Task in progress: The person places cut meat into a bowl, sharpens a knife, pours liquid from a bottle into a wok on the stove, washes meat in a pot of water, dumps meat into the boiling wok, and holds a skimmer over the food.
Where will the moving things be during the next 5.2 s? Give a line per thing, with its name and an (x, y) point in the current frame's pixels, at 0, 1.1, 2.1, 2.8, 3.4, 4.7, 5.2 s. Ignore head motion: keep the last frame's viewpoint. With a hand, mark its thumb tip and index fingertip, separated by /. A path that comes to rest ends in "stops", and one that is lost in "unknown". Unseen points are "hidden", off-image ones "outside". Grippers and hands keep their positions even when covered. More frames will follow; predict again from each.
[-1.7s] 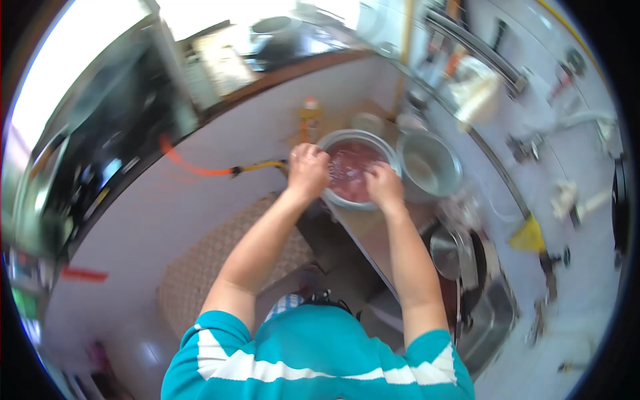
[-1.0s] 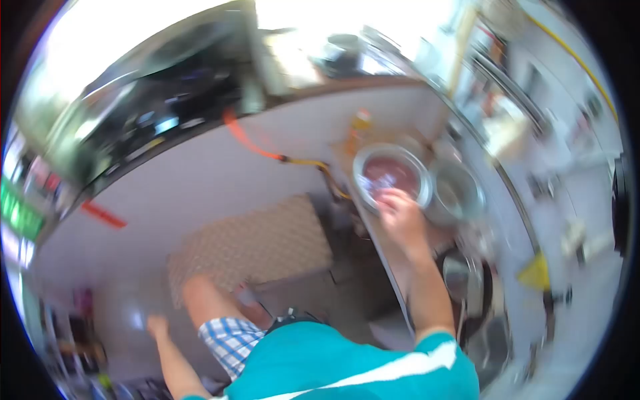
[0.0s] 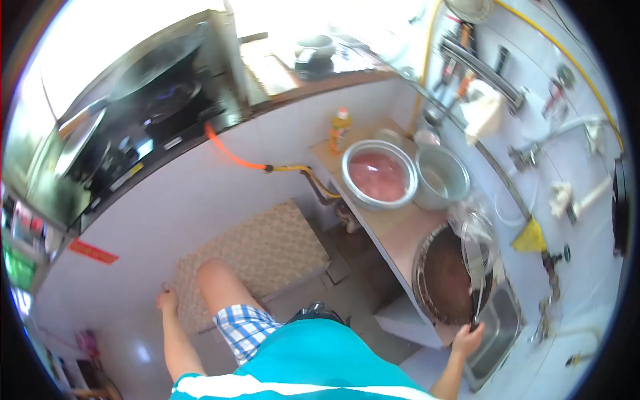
wire mesh skimmer with black handle: (477, 260) (142, 58) (162, 57) (163, 60) (132, 61) (159, 36) (133, 75)
left hand: (170, 290)/(167, 291) (133, 235)/(138, 243) (130, 156)/(130, 149) (107, 297)/(112, 301) (97, 277)/(102, 283) stops
right hand: (470, 326)/(479, 322) (173, 25)/(177, 17) (162, 59)/(180, 68) (159, 63)/(172, 63) (120, 64)/(134, 51) (140, 52)/(156, 36) (135, 59)/(142, 47)

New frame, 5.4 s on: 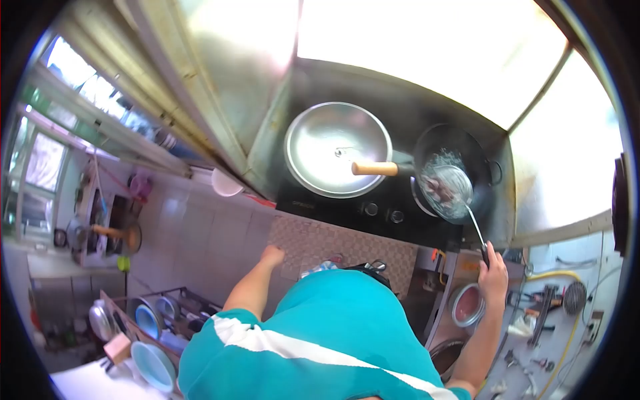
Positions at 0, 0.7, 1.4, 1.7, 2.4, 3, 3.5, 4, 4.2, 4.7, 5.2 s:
wire mesh skimmer with black handle: (461, 190) (467, 184) (448, 190) (465, 183) (468, 173) (485, 189) (459, 175) (451, 185) (457, 187) (466, 195) (473, 195)
white bowl: (226, 184) (225, 185) (226, 190) (223, 209) (300, 235) (359, 230) (365, 230) (368, 228) (368, 229) (370, 231) (378, 229)
left hand: (281, 250)/(278, 251) (222, 185)/(229, 193) (229, 197)/(231, 196) (223, 222)/(225, 220) (282, 254)/(281, 246) (321, 245)/(316, 231) (327, 245)/(322, 228) (331, 244)/(326, 227) (331, 244)/(326, 227) (332, 245)/(327, 229) (339, 243)/(335, 226)
right hand: (484, 263)/(491, 242) (466, 248)/(463, 239) (456, 265)/(467, 249) (467, 256)/(477, 241) (477, 242)/(480, 227) (476, 251)/(482, 240) (463, 249)/(473, 233) (457, 265)/(468, 246) (458, 262)/(469, 245) (481, 270)/(489, 252) (480, 270)/(488, 253)

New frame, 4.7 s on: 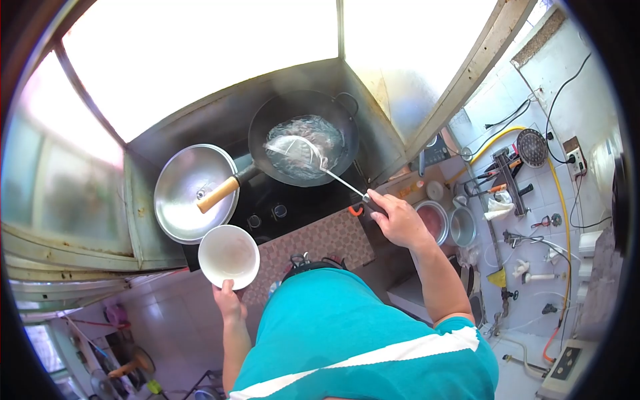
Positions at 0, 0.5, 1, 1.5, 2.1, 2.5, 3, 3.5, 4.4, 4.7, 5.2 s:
wire mesh skimmer with black handle: (304, 156) (318, 148) (318, 151) (318, 123) (294, 130) (312, 152) (328, 127) (293, 153) (328, 125) stops
white bowl: (229, 257) (235, 251) (236, 246) stops
left hand: (229, 279)/(221, 268) (234, 274)/(225, 261) (233, 269)/(225, 256) stops
right hand: (376, 211)/(373, 188) (380, 210)/(378, 187) (378, 209)/(375, 187) (361, 181)/(363, 165) (355, 178)/(349, 158) (383, 190)/(374, 171) (371, 186)/(374, 170) (370, 206)/(364, 183) (379, 198)/(379, 178) stops

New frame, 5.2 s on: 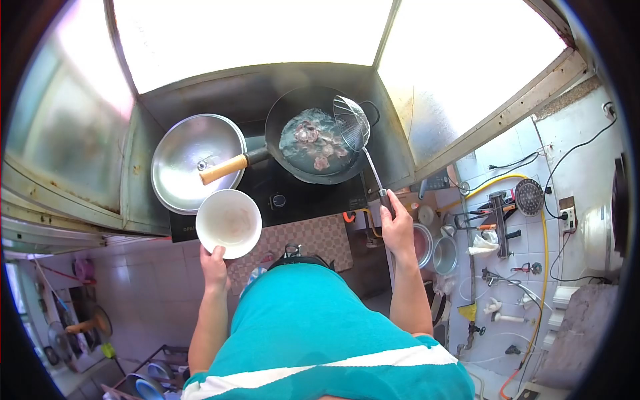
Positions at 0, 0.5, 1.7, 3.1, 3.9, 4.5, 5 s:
wire mesh skimmer with black handle: (355, 128) (338, 134) (317, 154) (362, 133) (328, 134) (323, 127) (313, 160)
right hand: (385, 207)/(390, 191) (370, 198)/(370, 186) (365, 223)/(367, 203) (390, 209)/(395, 190) (363, 209)/(363, 195) (366, 212)/(369, 190) (365, 232)/(366, 210)

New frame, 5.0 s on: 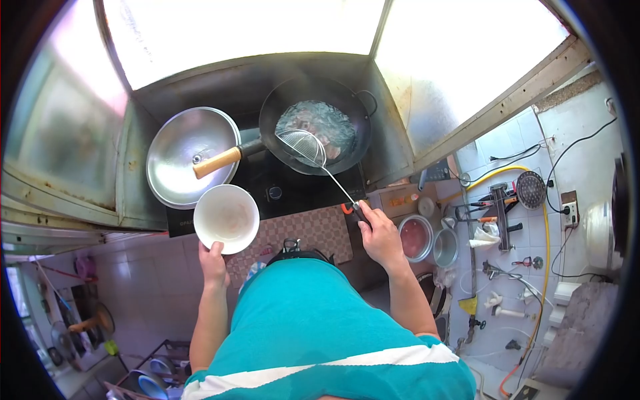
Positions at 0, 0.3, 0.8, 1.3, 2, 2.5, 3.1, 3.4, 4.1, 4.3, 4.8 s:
wire mesh skimmer with black handle: (308, 151) (320, 139) (362, 104) (357, 108) (352, 110) (351, 109) (353, 109) (353, 110) (346, 114) (328, 109) (354, 113)
right hand: (362, 224)/(363, 202) (366, 211)/(369, 190) (393, 200)/(400, 182) (388, 202)/(395, 184) (384, 202)/(390, 184) (384, 202)/(389, 182) (383, 200)/(389, 182) (384, 201)/(390, 184) (375, 202)/(380, 184) (356, 189)/(361, 171) (379, 201)/(384, 184)

